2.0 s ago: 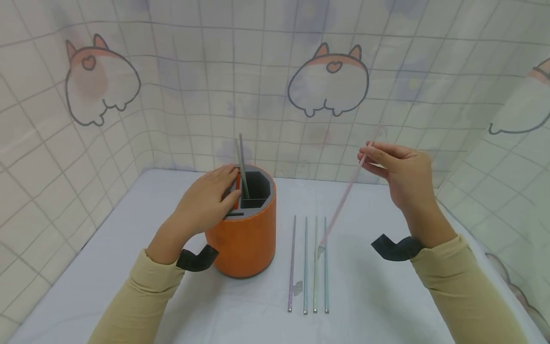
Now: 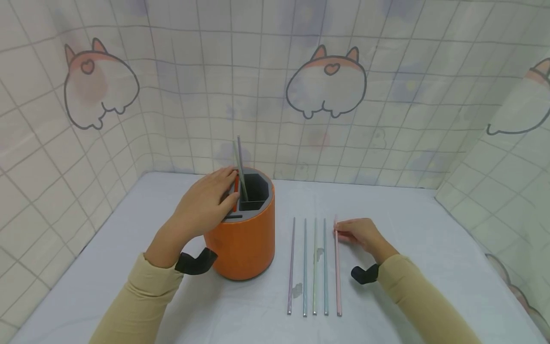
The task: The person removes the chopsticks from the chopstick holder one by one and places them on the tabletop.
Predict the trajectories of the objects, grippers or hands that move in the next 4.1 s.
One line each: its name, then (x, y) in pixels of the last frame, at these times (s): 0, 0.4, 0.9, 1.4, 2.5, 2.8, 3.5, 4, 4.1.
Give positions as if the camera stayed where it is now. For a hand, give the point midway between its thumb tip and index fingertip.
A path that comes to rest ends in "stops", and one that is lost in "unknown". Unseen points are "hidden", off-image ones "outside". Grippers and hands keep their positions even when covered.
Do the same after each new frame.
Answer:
green chopstick: (242, 183) (242, 183) (242, 183) (242, 183) (242, 183) (242, 184) (251, 178) (278, 144) (289, 134)
right hand: (332, 224) (333, 226) (310, 181) (265, 159) (243, 160) (240, 159) (249, 150) (287, 112) (296, 105)

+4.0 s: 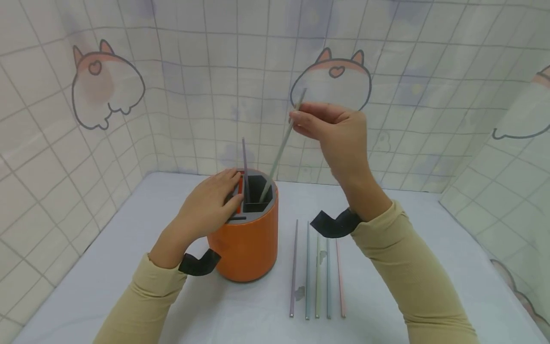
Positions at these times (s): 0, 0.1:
green chopstick: (283, 146) (294, 136)
right hand: (293, 114) (302, 108)

